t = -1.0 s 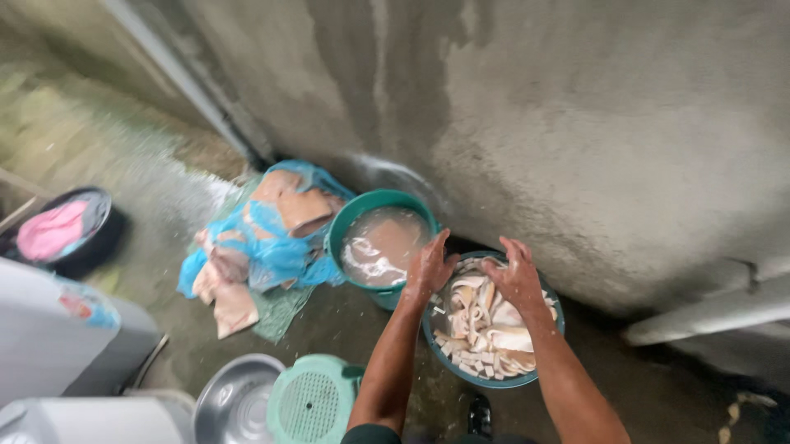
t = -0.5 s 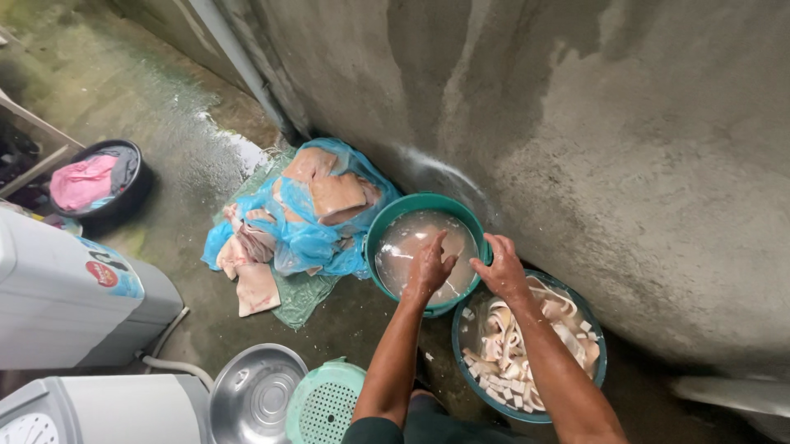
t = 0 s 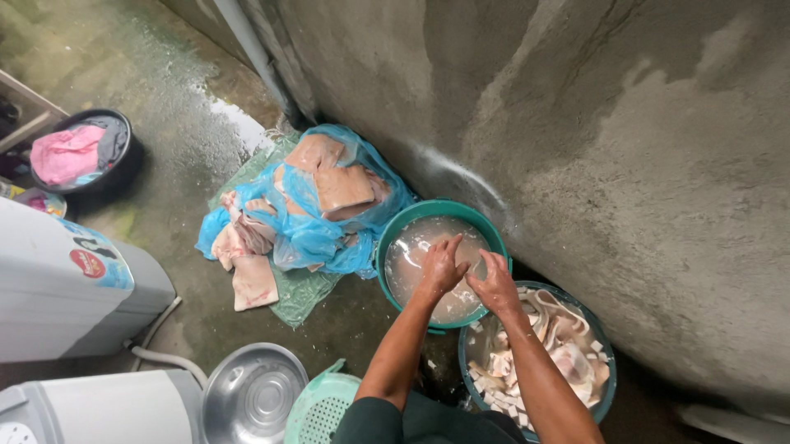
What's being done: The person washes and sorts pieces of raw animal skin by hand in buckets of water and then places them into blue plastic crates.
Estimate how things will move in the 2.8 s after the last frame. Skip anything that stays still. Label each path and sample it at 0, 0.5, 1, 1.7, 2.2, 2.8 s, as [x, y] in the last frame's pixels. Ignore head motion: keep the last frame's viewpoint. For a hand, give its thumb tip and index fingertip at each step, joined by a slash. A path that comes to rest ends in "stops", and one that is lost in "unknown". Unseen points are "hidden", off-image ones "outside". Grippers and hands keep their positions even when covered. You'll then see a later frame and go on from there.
folded slab of raw pig skin: [344, 190] [344, 190] [344, 190] [344, 190] [344, 190] [361, 181]
left hand: [466, 265]/[457, 235] [410, 200]/[398, 170] [344, 142]/[333, 114] [310, 111]/[293, 83] [326, 142]/[315, 120] [352, 174]/[339, 158]
right hand: [468, 276]/[482, 250] [416, 210]/[430, 186] [359, 138]/[372, 116] [334, 114]/[344, 94] [342, 148]/[353, 133] [363, 192]/[382, 180]

